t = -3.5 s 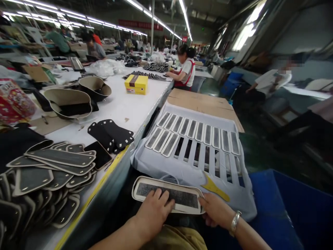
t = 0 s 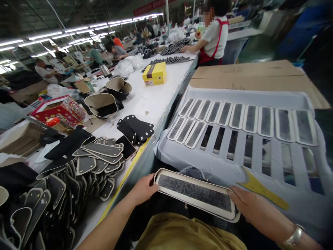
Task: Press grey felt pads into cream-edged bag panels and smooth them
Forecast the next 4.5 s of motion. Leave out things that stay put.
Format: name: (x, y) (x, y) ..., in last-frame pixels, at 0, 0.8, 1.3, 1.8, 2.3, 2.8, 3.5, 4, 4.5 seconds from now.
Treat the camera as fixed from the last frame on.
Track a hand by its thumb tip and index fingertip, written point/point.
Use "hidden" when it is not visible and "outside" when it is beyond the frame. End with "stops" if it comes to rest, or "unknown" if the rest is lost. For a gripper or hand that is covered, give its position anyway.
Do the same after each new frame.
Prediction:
black bag with cream-edged grey felt panel: (194, 194) (195, 193) (193, 192) (195, 191) (187, 190) stops
left hand: (157, 185)/(161, 180) (163, 173)/(162, 176) (156, 177)/(154, 186) (157, 178)/(159, 172) (212, 216)/(218, 204) (215, 215)/(220, 206) (217, 212)/(221, 206) stops
right hand: (236, 198)/(225, 196) (224, 189)/(221, 188) (240, 211)/(234, 214) (241, 206)/(237, 212) (235, 196)/(241, 216) (235, 213)/(240, 224) (235, 207)/(239, 221) (235, 199)/(239, 218) (236, 207)/(240, 220)

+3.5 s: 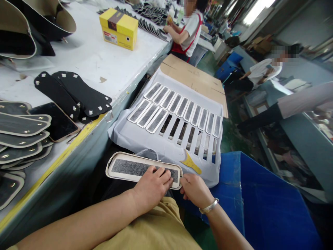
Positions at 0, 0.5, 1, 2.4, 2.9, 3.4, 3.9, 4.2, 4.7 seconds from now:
black bag with cream-edged grey felt panel: (144, 171) (144, 171) (144, 171) (144, 172) (150, 172) (151, 172) stops
left hand: (170, 186)/(172, 180) (169, 186)/(172, 182) (169, 186)/(172, 182) (169, 185)/(173, 181) (116, 164)/(115, 150) (112, 165)/(117, 165) (115, 163)/(119, 166) (113, 163)/(107, 173) (114, 163)/(109, 172)
right hand: (181, 179)/(182, 188) (183, 173)/(182, 186) (181, 178)/(182, 188) (177, 175)/(183, 183) stops

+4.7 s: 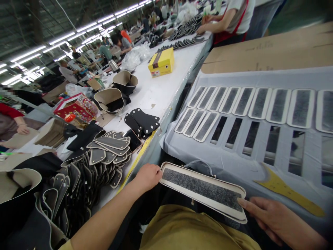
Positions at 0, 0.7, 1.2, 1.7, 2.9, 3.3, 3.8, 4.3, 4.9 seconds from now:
left hand: (162, 171)/(159, 179) (161, 169)/(159, 177) (163, 169)/(159, 173) (166, 174)/(160, 171) (163, 174)/(161, 168) (166, 169)/(168, 158) (215, 186)/(227, 188) (215, 189)/(227, 196) (202, 191)/(220, 190)

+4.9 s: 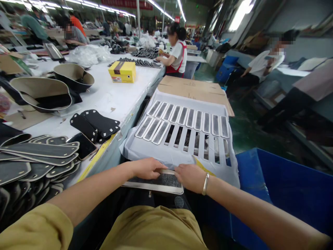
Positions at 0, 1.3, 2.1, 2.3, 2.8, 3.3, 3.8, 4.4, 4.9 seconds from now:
left hand: (157, 176)/(169, 172) (163, 172)/(166, 172) (149, 170)/(158, 173) (148, 172)/(156, 173) (141, 167)/(148, 167) (137, 169)/(145, 170) (135, 169)/(142, 172) (127, 167)/(136, 167) (122, 167)/(130, 166)
right hand: (176, 176)/(174, 176) (173, 171)/(171, 172) (166, 171)/(163, 168) (163, 170)/(161, 169) (156, 168)/(155, 169) (152, 169)/(152, 171) (141, 168)/(142, 171) (138, 167)/(139, 172) (132, 166)/(134, 173)

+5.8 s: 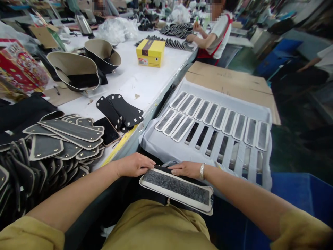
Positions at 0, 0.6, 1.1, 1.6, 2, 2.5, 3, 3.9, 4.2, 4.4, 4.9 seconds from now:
left hand: (148, 168)/(154, 170) (194, 208)/(195, 209) (195, 205)/(193, 206) (193, 201)/(191, 205) (190, 200)/(191, 203) (193, 204)/(191, 204) (180, 203)/(185, 195) (175, 208)/(175, 208) (176, 203)/(176, 204) (181, 202)/(184, 196) (185, 198)/(182, 202)
right hand: (169, 174)/(164, 171) (211, 216)/(207, 211) (211, 210)/(207, 212) (210, 208)/(207, 212) (203, 206)/(206, 209) (211, 215)/(209, 207) (205, 227)/(195, 211) (202, 214)/(194, 210) (206, 214)/(202, 213) (206, 210)/(202, 209) (206, 207)/(203, 211)

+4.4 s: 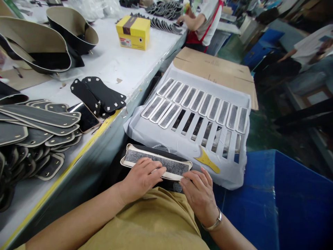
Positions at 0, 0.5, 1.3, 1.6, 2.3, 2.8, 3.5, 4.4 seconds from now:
left hand: (161, 177)/(164, 172) (165, 174)/(163, 178) (160, 175)/(162, 174) (158, 175)/(156, 178) (158, 173)/(158, 172) (139, 168)/(136, 168) (137, 168)/(139, 166) (141, 168)/(139, 167)
right hand: (184, 181)/(181, 182) (184, 179)/(182, 183) (180, 194)/(172, 181) (179, 194)/(172, 181) (175, 191)/(169, 178) (171, 188)/(166, 175) (166, 185)/(160, 172) (168, 183)/(162, 172)

